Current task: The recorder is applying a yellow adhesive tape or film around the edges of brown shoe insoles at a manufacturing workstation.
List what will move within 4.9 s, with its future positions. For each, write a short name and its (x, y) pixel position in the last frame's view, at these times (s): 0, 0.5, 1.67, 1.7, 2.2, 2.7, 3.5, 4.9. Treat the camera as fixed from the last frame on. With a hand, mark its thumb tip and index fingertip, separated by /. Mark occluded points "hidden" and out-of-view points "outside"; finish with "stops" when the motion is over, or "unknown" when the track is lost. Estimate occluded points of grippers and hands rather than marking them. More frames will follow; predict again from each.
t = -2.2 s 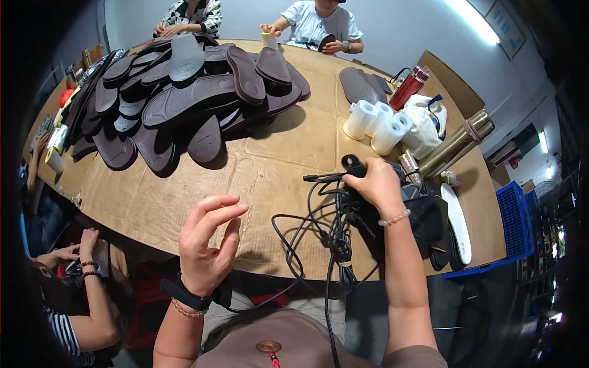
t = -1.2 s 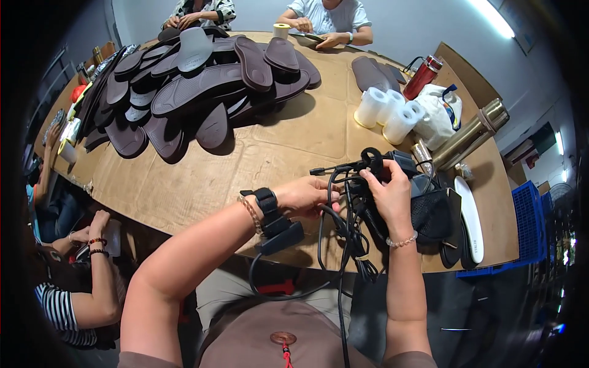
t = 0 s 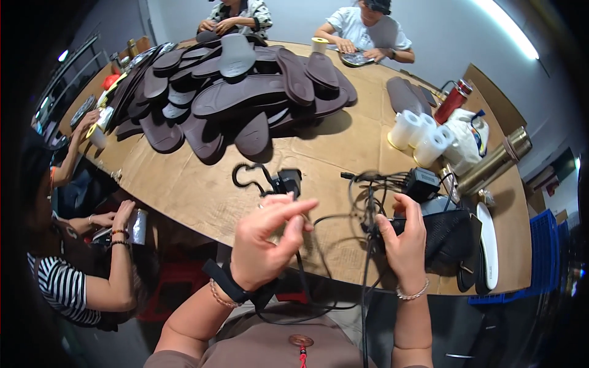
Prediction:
black device with strap: (283, 182) (296, 199) (303, 215) (303, 216) (299, 220) (301, 218) (303, 226) (308, 233)
bundle of black cables: (373, 216) (372, 245) stops
left hand: (300, 220)/(315, 201) (322, 265)/(330, 249) (296, 233)/(304, 222) (296, 234)/(304, 223) (294, 234)/(294, 207) (301, 237)/(297, 213) (285, 246)/(297, 217) (278, 247)/(301, 216)
right hand: (378, 214)/(397, 196) (310, 208)/(297, 202) (319, 212)/(313, 211) (319, 213)/(313, 212) (314, 220)/(316, 209) (308, 224)/(306, 209) (293, 247)/(300, 213) (297, 258)/(303, 219)

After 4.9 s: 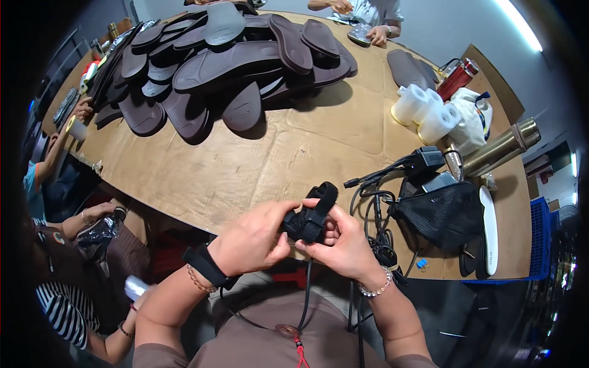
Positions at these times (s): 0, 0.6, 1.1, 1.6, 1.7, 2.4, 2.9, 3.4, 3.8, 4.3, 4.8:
black device with strap: (309, 219) (307, 225) (308, 238) (310, 248) (309, 247) (295, 241) (290, 239) (330, 202) (333, 196) (336, 189) (311, 188)
left hand: (277, 235)/(301, 199) (278, 241)/(290, 217) (286, 241)/(286, 224) (295, 274)/(295, 234) (299, 276)/(292, 241) (281, 268)/(272, 240) (271, 264)/(265, 232) (375, 222)/(388, 177) (429, 178)/(428, 178) (389, 181)/(415, 148) (285, 196)/(302, 190)
right hand: (298, 247)/(303, 202) (302, 253)/(296, 209) (310, 253)/(294, 227) (308, 272)/(302, 230) (306, 275)/(299, 229) (303, 264)/(285, 224) (297, 261)/(284, 220) (293, 236)/(296, 208) (291, 236)/(290, 215) (305, 214)/(312, 183) (291, 214)/(311, 168)

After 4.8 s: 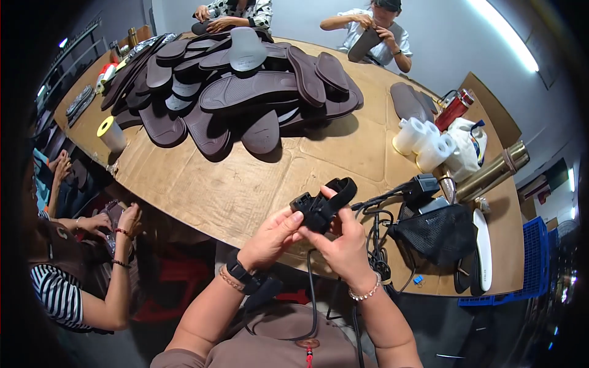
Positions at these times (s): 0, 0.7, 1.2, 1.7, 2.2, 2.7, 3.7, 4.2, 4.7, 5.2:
black device with strap: (321, 208) (308, 207) (310, 204) (305, 204) (290, 196) (300, 186) (334, 231) (342, 229) (347, 236) (358, 244)
left hand: (298, 214)/(311, 211) (285, 210)/(279, 192) (299, 225)/(292, 203) (302, 225)/(290, 211) (280, 214)/(281, 202) (301, 207)/(298, 201) (332, 262)/(328, 256) (333, 255)/(332, 248) (321, 261)/(316, 252) (346, 258)/(355, 245)
right hand: (304, 230)/(323, 190) (325, 217)/(319, 192) (323, 214)/(316, 190) (321, 202)/(312, 178) (304, 209)/(273, 188) (294, 176)/(286, 152) (373, 104)/(303, 95) (289, 152)/(288, 134) (306, 159)/(306, 150) (290, 205)/(297, 198)

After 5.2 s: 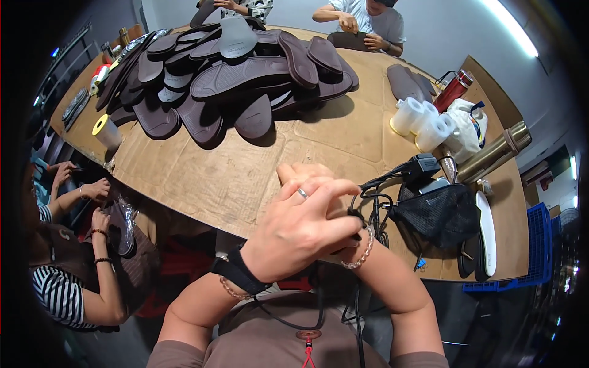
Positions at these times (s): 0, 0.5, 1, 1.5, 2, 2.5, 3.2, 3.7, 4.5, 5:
brown shoe insole: (298, 59) (298, 59) (298, 59) (298, 59) (299, 58) (294, 76) (264, 171) (256, 170) stops
clear film roll with yellow end: (405, 116) (405, 116) (405, 116) (405, 116) (405, 116) (407, 112) (404, 95) (290, 161) (304, 207) (306, 200)
black device with strap: (354, 225) (343, 229) (341, 224) hidden hidden hidden hidden hidden hidden hidden
left hand: (342, 240)/(351, 227) (344, 245)/(338, 206) (358, 234)/(351, 211) (318, 220)/(298, 167) (298, 82)/(271, 80) (277, 84)/(277, 88) (232, 214)/(221, 187) (281, 211)/(270, 169) (288, 208)/(284, 173) (285, 195)/(285, 173)
right hand: (284, 188)/(291, 181) (330, 134)/(318, 129) (315, 138)/(316, 129) (324, 170)/(323, 165) (312, 173)/(312, 167) (392, 109)/(408, 96) (401, 102)/(420, 95) (310, 164)/(300, 153) (297, 206)/(289, 177) (307, 197)/(307, 159)

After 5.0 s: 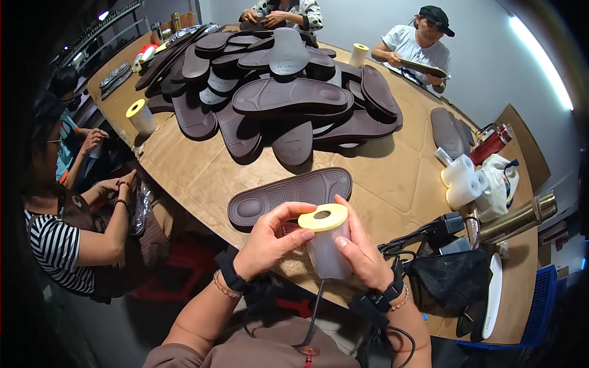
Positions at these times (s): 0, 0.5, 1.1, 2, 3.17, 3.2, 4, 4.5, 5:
clear film roll with yellow end: (329, 241) (339, 240) (339, 248) (327, 230) (391, 160) (388, 159) (355, 175) (334, 216) (335, 223)
left hand: (310, 232)/(314, 208) (314, 229)/(325, 203) (310, 228)/(325, 210) (298, 228)/(300, 205) (388, 300)/(376, 249) (388, 299)/(378, 253) (367, 292)/(363, 241) (297, 209)/(311, 190) (302, 213)/(314, 204)
right hand: (330, 240)/(338, 198) (352, 219)/(319, 218) (352, 227)/(330, 204) (328, 252)/(337, 201) (367, 183)/(419, 144) (364, 182)/(417, 142) (349, 196)/(383, 156) (332, 243)/(352, 198) (331, 250)/(350, 205)

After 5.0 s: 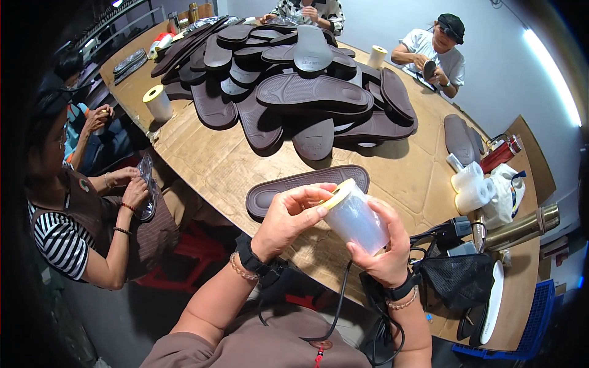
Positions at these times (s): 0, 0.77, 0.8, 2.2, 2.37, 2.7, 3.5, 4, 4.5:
clear film roll with yellow end: (355, 218) (337, 228) (337, 228) (321, 240) (332, 230) (319, 266) (329, 264) (376, 264) (331, 235)
left hand: (324, 207)/(334, 200) (298, 222)/(298, 216) (294, 221)/(294, 217) (287, 243)/(302, 205) (295, 246)/(307, 197) (305, 238)/(310, 198) (323, 292)/(353, 261) (353, 311)/(380, 297) (340, 256)/(342, 191)
right hand: (347, 245)/(370, 202) (337, 254)/(345, 227) (336, 255)/(344, 229) (331, 269)/(314, 264) (327, 283)/(352, 232) (331, 247)/(351, 203) (393, 209)/(388, 212) (374, 244)/(383, 246) (389, 178)/(379, 181)

